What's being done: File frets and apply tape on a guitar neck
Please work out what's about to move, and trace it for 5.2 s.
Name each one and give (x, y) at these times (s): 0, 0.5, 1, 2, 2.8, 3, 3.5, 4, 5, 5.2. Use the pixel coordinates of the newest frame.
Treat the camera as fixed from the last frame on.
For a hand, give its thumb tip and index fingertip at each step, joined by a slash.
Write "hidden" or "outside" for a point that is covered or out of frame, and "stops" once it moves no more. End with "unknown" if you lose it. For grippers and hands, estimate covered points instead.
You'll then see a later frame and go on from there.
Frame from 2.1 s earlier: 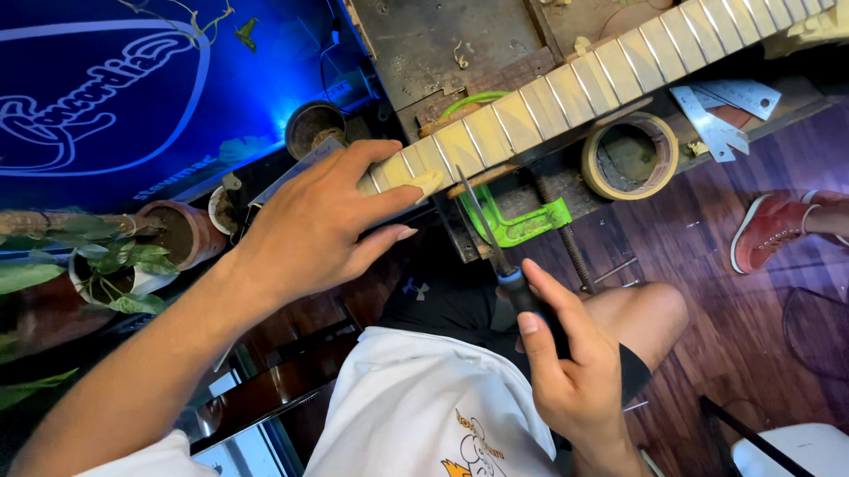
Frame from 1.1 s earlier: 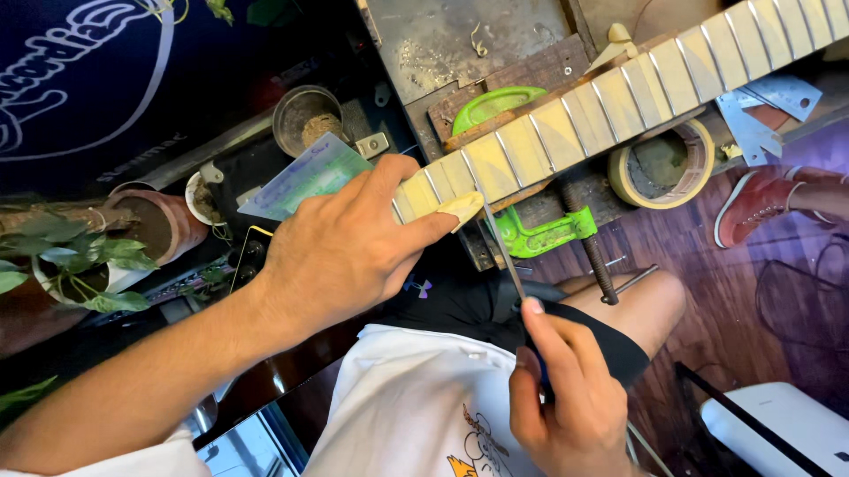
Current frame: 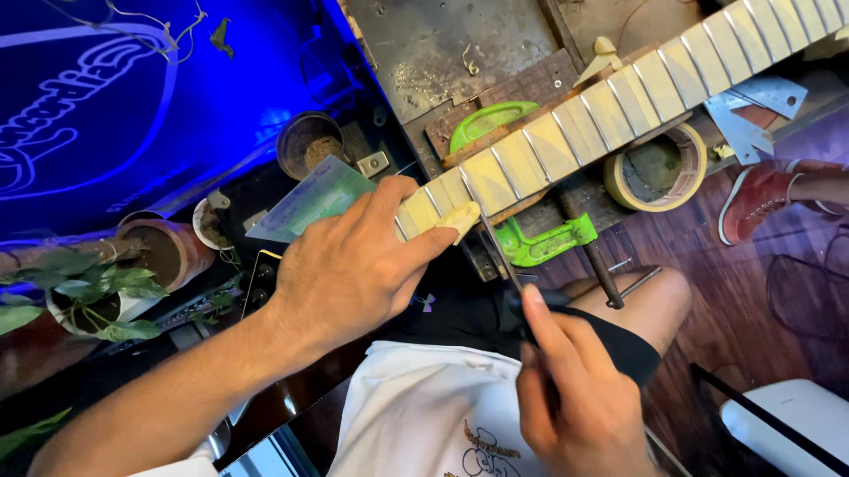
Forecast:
fret file with black and blue handle: (513, 278) (502, 262) (485, 231) (487, 231) (510, 281) (523, 303) (506, 267) (497, 244) (526, 305) (482, 214)
right hand: (534, 351)/(532, 292) (516, 327)/(519, 272) (500, 292)/(497, 236) (501, 296)/(500, 237) (534, 348)/(530, 297) (543, 362)/(539, 318) (529, 329)/(524, 277) (514, 315)/(514, 255) (546, 364)/(532, 319) (506, 295)/(479, 230)

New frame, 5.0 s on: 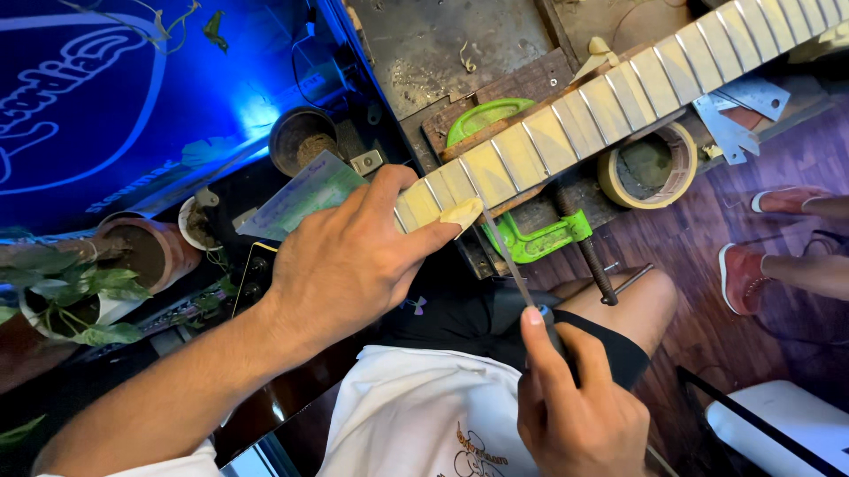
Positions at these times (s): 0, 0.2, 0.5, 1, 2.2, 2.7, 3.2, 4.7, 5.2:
fret file with black and blue handle: (527, 299) (482, 208) (515, 272) (486, 217) (570, 263) (551, 292) (529, 301) (497, 222) (493, 208)
right hand: (547, 358)/(532, 313) (506, 290)/(480, 223) (544, 337)/(515, 289) (506, 291)/(490, 233) (568, 317)/(585, 273) (578, 349)/(577, 292) (567, 349)/(551, 303) (529, 289)/(513, 226) (524, 266)/(507, 208)

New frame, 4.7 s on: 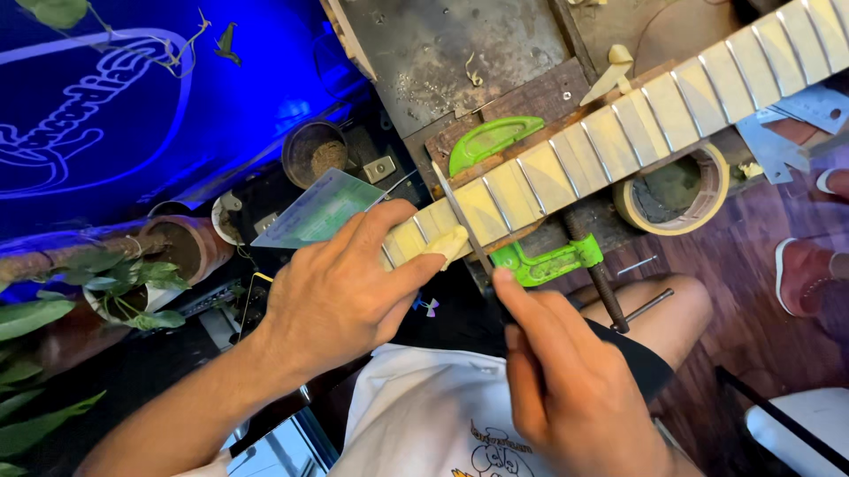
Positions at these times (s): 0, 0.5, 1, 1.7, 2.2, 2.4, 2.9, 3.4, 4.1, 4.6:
fret file with black and blue handle: (487, 265) (482, 253) (500, 286) (512, 308) (509, 288) (517, 302) (511, 322) (524, 341) (507, 312) (532, 347)
right hand: (518, 335)/(501, 272) (511, 313)/(496, 253) (530, 352)/(516, 297) (543, 359)/(537, 304) (540, 338)/(530, 284) (549, 355)/(538, 302) (534, 375)/(530, 323) (545, 391)/(542, 348) (532, 365)/(530, 310) (558, 391)/(551, 349)

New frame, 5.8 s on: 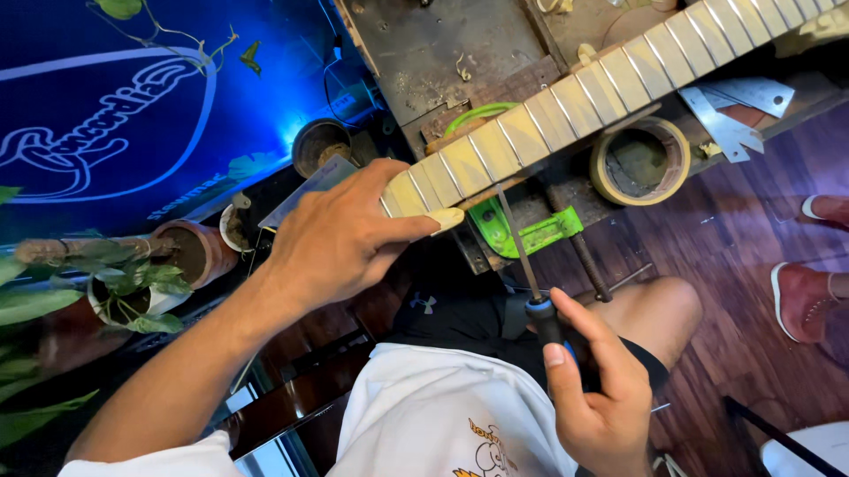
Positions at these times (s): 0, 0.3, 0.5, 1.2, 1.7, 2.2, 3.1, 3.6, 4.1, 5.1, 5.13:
fret file with black and blue handle: (536, 295) (545, 315) (529, 316) (493, 260) (490, 250) (504, 273) (491, 258) (491, 253) (489, 251) (462, 205) (462, 207)
left hand: (405, 240)/(434, 227) (413, 233)/(423, 225) (416, 231)/(422, 224) (416, 236)/(430, 213) stops
right hand: (555, 347)/(558, 297) (560, 370)/(565, 317) (547, 370)/(552, 322) (509, 317)/(499, 271) (507, 309)/(499, 258) (523, 334)/(515, 283) (508, 321)/(504, 269) (504, 318)/(505, 259) (503, 316)/(502, 257) (495, 272)/(460, 214) (499, 280)/(466, 225)

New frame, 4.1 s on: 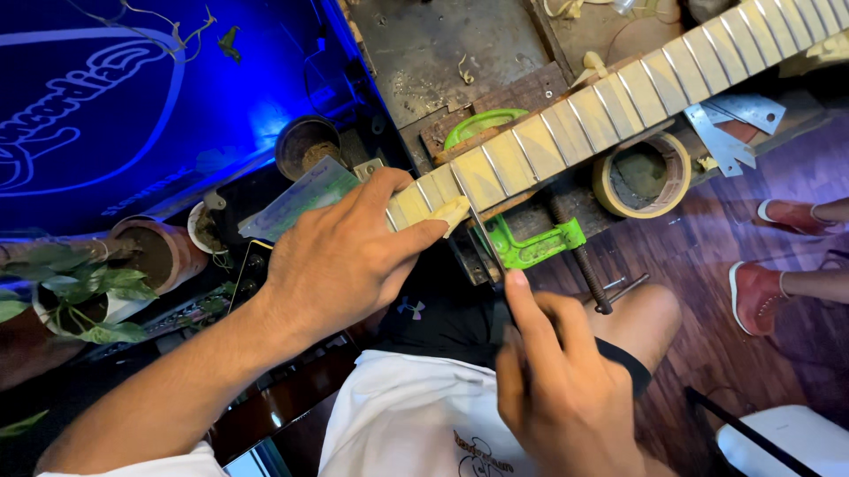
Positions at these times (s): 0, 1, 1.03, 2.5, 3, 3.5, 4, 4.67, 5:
fret file with black and blue handle: (501, 268) (473, 218) (474, 221) (513, 295) (498, 272) (496, 255) (516, 289) (498, 253) (509, 281)
right hand: (515, 335)/(517, 275) (508, 290)/(472, 228) (513, 299)/(478, 241) (534, 346)/(511, 309) (525, 344)/(501, 287) (520, 323)/(500, 271) (541, 346)/(535, 300) (516, 311)/(520, 263) (524, 332)/(528, 289)

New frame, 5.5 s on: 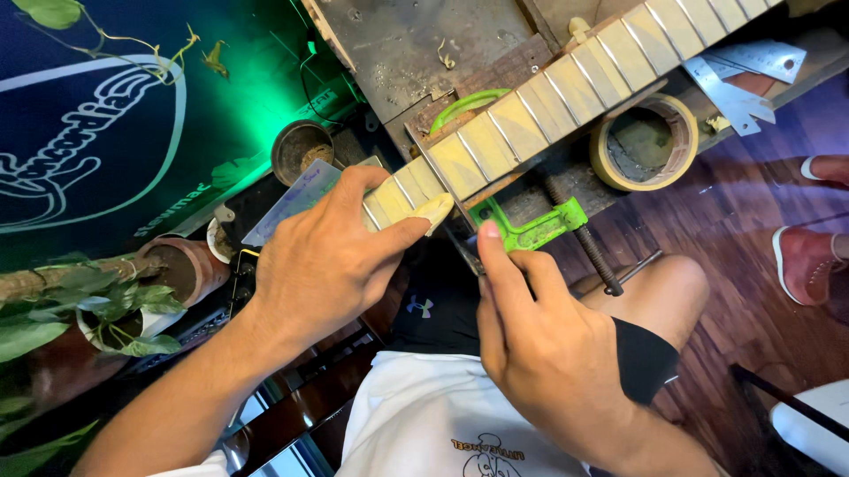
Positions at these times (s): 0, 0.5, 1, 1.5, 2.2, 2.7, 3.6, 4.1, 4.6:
fret file with black and blue handle: (471, 225) (478, 247) (510, 288) (489, 259) (507, 283) (453, 201) (489, 262) (508, 282) (509, 282)
right hand: (488, 281)/(487, 227) (497, 301)/(492, 253) (528, 336)/(527, 291) (512, 318)/(509, 266) (526, 334)/(526, 288) (466, 266)/(466, 199) (507, 318)/(507, 267) (539, 331)/(533, 283) (537, 325)/(527, 286)

